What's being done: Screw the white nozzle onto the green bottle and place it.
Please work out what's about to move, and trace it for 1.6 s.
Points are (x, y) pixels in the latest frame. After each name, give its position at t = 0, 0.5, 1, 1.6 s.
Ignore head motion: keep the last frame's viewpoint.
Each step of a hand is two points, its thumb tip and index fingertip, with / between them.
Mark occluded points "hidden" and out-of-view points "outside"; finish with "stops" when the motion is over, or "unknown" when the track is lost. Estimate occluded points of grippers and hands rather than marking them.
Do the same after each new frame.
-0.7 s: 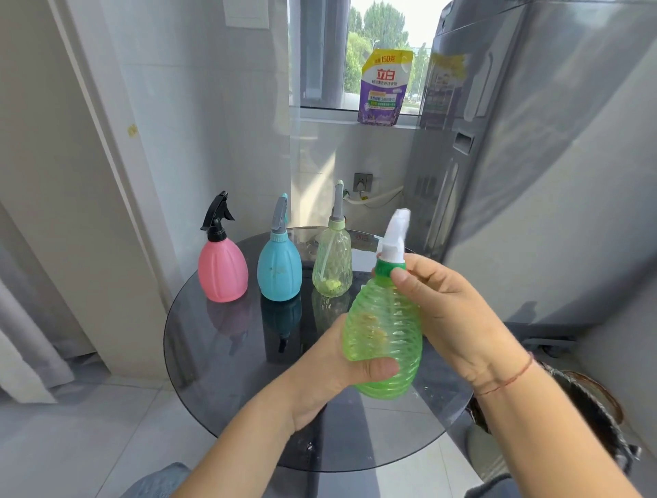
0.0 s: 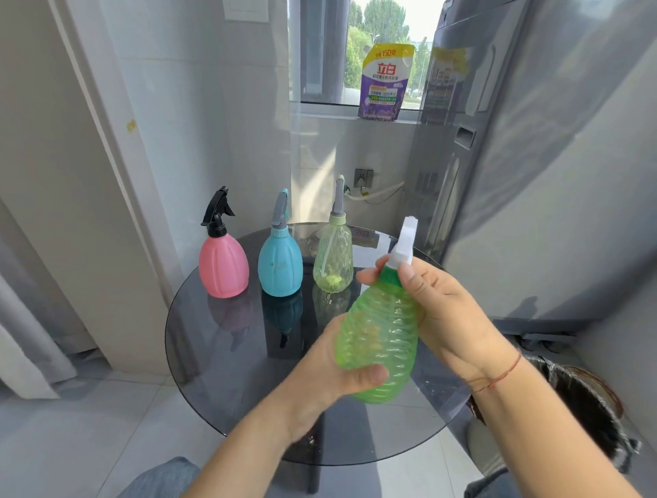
green ribbed spray bottle with white nozzle: (380, 329) (385, 320) (390, 274) (390, 259)
left hand: (396, 380)/(378, 317) (417, 371)/(377, 315) (410, 308)/(381, 263) (389, 299)/(370, 262)
right hand: (394, 265)/(372, 267) (390, 268)/(371, 272) (388, 304)/(395, 266) (382, 279)/(392, 251)

